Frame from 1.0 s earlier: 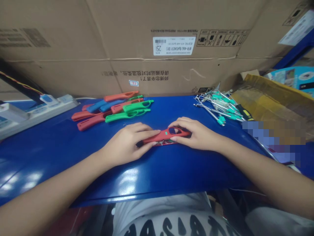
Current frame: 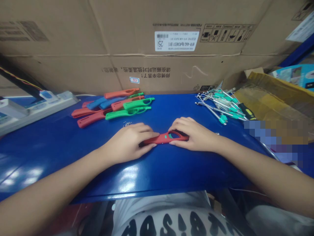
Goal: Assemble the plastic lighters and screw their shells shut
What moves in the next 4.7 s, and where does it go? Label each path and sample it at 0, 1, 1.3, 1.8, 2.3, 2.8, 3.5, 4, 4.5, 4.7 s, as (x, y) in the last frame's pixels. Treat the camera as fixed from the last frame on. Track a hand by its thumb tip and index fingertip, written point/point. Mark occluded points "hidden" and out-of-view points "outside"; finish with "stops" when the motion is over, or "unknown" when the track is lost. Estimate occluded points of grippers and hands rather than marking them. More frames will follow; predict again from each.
red lighter shell cover: (164, 138) (164, 134) (165, 135) (161, 136) (161, 142) (161, 136) (161, 130) (160, 128) (157, 131) (157, 134)
red lighter body with metal nozzle: (166, 141) (166, 137) (167, 137) (165, 138) (165, 142) (166, 136) (166, 131) (165, 128) (163, 132) (164, 135)
left hand: (153, 144)/(159, 138) (156, 139)/(160, 137) (159, 140)/(162, 137) (159, 131)/(152, 148) (161, 150)/(163, 142) (158, 143)/(158, 136) (154, 135)/(157, 128) (155, 135)/(157, 128) (160, 137)/(155, 143) (160, 140)/(157, 143)
right hand: (171, 144)/(169, 135) (172, 139)/(171, 135) (169, 139)/(174, 136) (169, 145)/(163, 130) (170, 146)/(165, 141) (177, 136)/(176, 133) (181, 132)/(179, 124) (185, 126)/(183, 124) (178, 132)/(177, 129) (177, 136)/(178, 134)

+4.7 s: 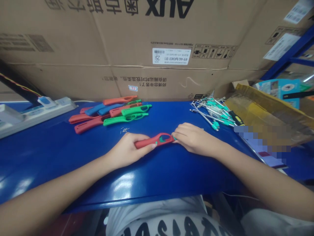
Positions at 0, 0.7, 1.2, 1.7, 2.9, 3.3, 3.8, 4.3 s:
red lighter shell cover: (154, 140) (154, 139) (153, 137) (152, 138) (154, 137) (159, 138) (161, 139) (162, 140)
red lighter body with metal nozzle: (160, 140) (159, 139) (159, 137) (158, 139) (160, 138) (165, 140) (167, 140) (169, 141)
left hand: (157, 146)/(153, 149) (157, 144)/(153, 147) (155, 143)/(151, 145) (157, 143)/(151, 150) (153, 143)/(155, 135) (152, 144)/(155, 136) (152, 146)/(155, 137) (152, 146)/(156, 139)
right hand: (173, 141)/(174, 140) (173, 141)/(172, 141) (177, 137)/(175, 136) (178, 137)/(174, 138) (176, 136)/(173, 132) (180, 136)/(182, 134) (225, 114)/(228, 109) unknown

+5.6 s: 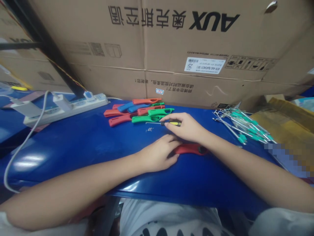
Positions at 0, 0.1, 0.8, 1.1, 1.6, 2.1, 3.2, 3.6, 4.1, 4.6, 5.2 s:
red lighter shell cover: (189, 149) (190, 148) (198, 153) (199, 152) (199, 152) (200, 152) (192, 153) stops
red lighter body with metal nozzle: (196, 150) (197, 150) (204, 154) (205, 153) (206, 153) (206, 153) (209, 155) (191, 155) stops
black and yellow screwdriver: (170, 123) (176, 120) (209, 125) (207, 127) (207, 129) (208, 128) (216, 126) (221, 127) (224, 125) (225, 126) (223, 130)
small silver screw: hidden hidden (183, 137) (183, 141) (180, 147) (181, 148) (184, 155) (185, 154) hidden hidden hidden
left hand: (179, 155)/(187, 146) (179, 155)/(186, 145) (184, 158)/(190, 147) (186, 151)/(187, 144) (185, 149)/(187, 148) (185, 150)/(185, 151) (188, 159)/(188, 160) (187, 160)/(187, 161) (186, 158)/(188, 158) (187, 159)/(189, 158) (187, 160)/(187, 160)
right hand: (167, 125)/(160, 124) (174, 123)/(167, 120) (211, 116)/(214, 118) (209, 118)/(210, 121) (206, 121)/(208, 123) (206, 119)/(205, 122) (195, 130)/(180, 142) (194, 136)/(199, 158) (198, 137)/(190, 151) (198, 140)/(191, 154) (195, 145)/(190, 157)

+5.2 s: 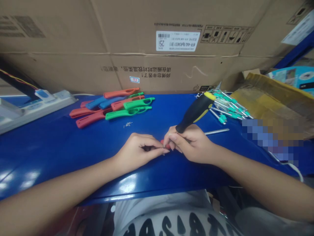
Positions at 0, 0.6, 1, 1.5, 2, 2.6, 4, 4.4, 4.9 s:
red lighter shell cover: (167, 145) (180, 141) (180, 142) (180, 142) (178, 141) (177, 143) (178, 143) (178, 143) (180, 141)
red lighter body with metal nozzle: (168, 147) (185, 143) (184, 144) (185, 144) (184, 144) (183, 145) (183, 144) (184, 144) (187, 142)
black and yellow screwdriver: (191, 116) (184, 118) (180, 114) (188, 116) (189, 116) (185, 123) (178, 120) (174, 119) (176, 118)
left hand: (167, 152)/(167, 152) (167, 154)/(168, 155) (166, 152)/(167, 157) (167, 152)/(166, 155) (168, 151)/(167, 153) (169, 155)/(168, 156) (166, 154)/(171, 141) (165, 154)/(171, 140) (170, 153)/(175, 140)
right hand: (169, 136)/(167, 149) (164, 143)/(161, 145) (180, 128)/(158, 145) (179, 123)/(165, 117) (177, 122)/(185, 90) (178, 133)/(183, 106) (172, 131)/(172, 104) (171, 131)/(165, 100) (176, 123)/(167, 101)

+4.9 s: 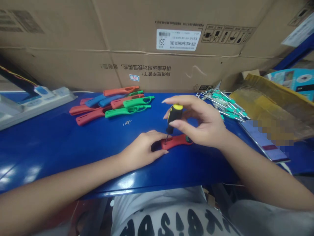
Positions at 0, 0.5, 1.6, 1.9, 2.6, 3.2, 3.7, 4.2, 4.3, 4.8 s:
black and yellow screwdriver: (174, 119) (182, 121) (185, 119) (186, 122) (184, 121) (176, 120) (183, 122) (176, 119) (178, 122) (179, 120)
right hand: (174, 124)/(166, 102) (175, 124)/(170, 108) (178, 126)/(172, 104) (177, 127)/(171, 105) (175, 128)/(170, 108) (179, 122)/(167, 102) (178, 128)/(171, 111) (178, 123)/(165, 105) (174, 129)/(166, 110) (179, 122)/(169, 101)

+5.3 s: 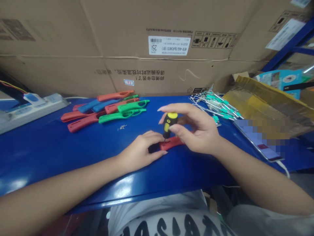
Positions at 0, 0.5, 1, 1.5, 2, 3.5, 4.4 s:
red lighter shell cover: (176, 141) (177, 141) (176, 141) (176, 142) (177, 141) (174, 143) (170, 136)
red lighter body with metal nozzle: (180, 142) (182, 142) (182, 142) (180, 143) (182, 142) (177, 144) (177, 137)
black and yellow screwdriver: (169, 125) (177, 124) (170, 121) (176, 124) (178, 128) (168, 127) (199, 100)
left hand: (167, 152)/(171, 143) (167, 152)/(171, 142) (167, 153)/(171, 142) (167, 152)/(171, 142) (167, 152)/(172, 142) (167, 151)/(170, 146) (157, 139)/(160, 134)
right hand: (172, 126)/(162, 110) (170, 127)/(163, 112) (175, 124)/(161, 109) (171, 130)/(165, 119) (177, 127)/(167, 118) (167, 134)/(156, 120) (192, 102)/(189, 95)

